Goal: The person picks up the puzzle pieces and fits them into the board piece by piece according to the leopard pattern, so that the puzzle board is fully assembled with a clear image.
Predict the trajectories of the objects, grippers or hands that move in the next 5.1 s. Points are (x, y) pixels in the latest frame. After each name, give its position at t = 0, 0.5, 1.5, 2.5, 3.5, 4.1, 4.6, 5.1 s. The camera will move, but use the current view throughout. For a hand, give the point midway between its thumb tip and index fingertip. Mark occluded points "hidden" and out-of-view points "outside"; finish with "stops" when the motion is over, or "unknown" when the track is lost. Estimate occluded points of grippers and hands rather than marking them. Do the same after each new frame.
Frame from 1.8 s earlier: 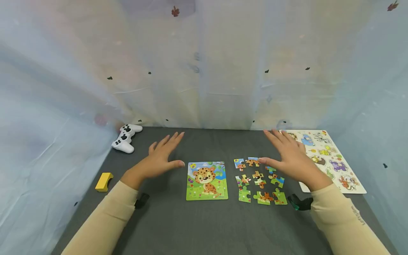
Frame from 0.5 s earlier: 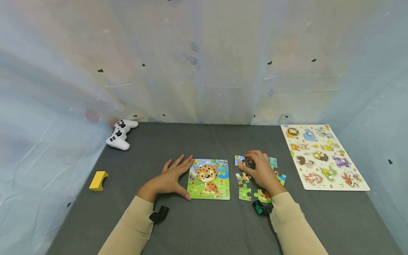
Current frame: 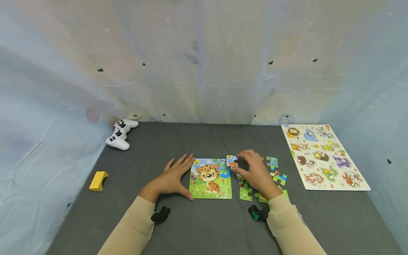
blue corner puzzle piece with sun and leopard ear: (232, 161) (219, 169) (198, 164) stops
puzzle piece with sky and leopard forehead: (254, 158) (254, 158) (254, 158) (254, 158) (254, 158) (255, 159) (254, 156) (239, 159)
right hand: (232, 164) (218, 173) (193, 180) (211, 162) (266, 147) (256, 159) (257, 154) (241, 157)

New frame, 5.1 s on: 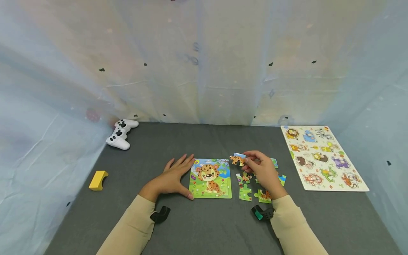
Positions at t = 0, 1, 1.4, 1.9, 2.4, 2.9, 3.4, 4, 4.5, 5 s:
puzzle piece with sky and leopard forehead: (238, 159) (210, 169) (208, 168) (209, 165) stops
right hand: (241, 157) (212, 167) (209, 169) (204, 178) (203, 178) (207, 170) (231, 159) (282, 148) (285, 149) (268, 161)

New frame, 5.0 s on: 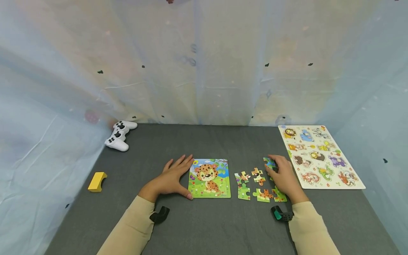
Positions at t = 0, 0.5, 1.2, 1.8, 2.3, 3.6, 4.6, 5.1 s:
blue corner puzzle piece with green tree: (269, 162) (270, 163) (273, 162) (262, 161) (243, 167) (222, 168) (221, 163) (221, 162)
right hand: (266, 161) (268, 162) (268, 160) (261, 160) (243, 166) (217, 170) (210, 179) (210, 178)

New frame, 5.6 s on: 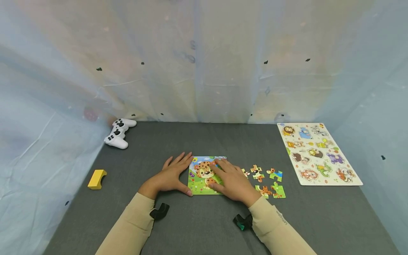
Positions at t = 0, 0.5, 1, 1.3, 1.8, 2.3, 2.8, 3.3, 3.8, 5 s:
puzzle piece with flowers and leopard cheek: (245, 173) (245, 173) (245, 173) (245, 173) (245, 173) (243, 173) (242, 168) (226, 176) (207, 178) (196, 174)
right hand: (207, 176) (207, 170) (237, 154) (252, 151) (248, 164) (242, 175) (243, 169) (225, 175) (207, 176) (194, 184)

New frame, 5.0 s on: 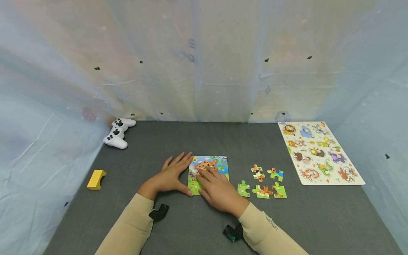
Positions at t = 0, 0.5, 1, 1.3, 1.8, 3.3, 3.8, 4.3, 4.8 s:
green grass corner puzzle piece: (244, 190) (244, 190) (244, 190) (244, 190) (244, 190) (244, 190) (243, 190) (242, 189) (231, 189)
right hand: (194, 185) (191, 186) (191, 186) (191, 187) (196, 183) (242, 183) (238, 193) (236, 189) (228, 188)

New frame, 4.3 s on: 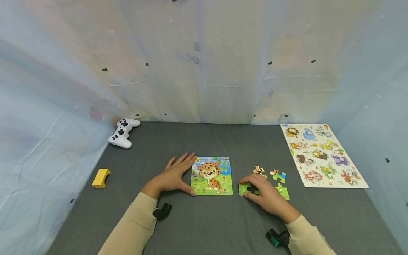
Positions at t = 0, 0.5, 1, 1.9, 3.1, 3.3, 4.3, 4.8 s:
green grass corner puzzle piece: (244, 189) (234, 189) (212, 184) (201, 185) (199, 188) stops
right hand: (238, 189) (230, 188) (210, 181) (196, 179) (199, 182) (199, 181) (223, 177) (265, 166)

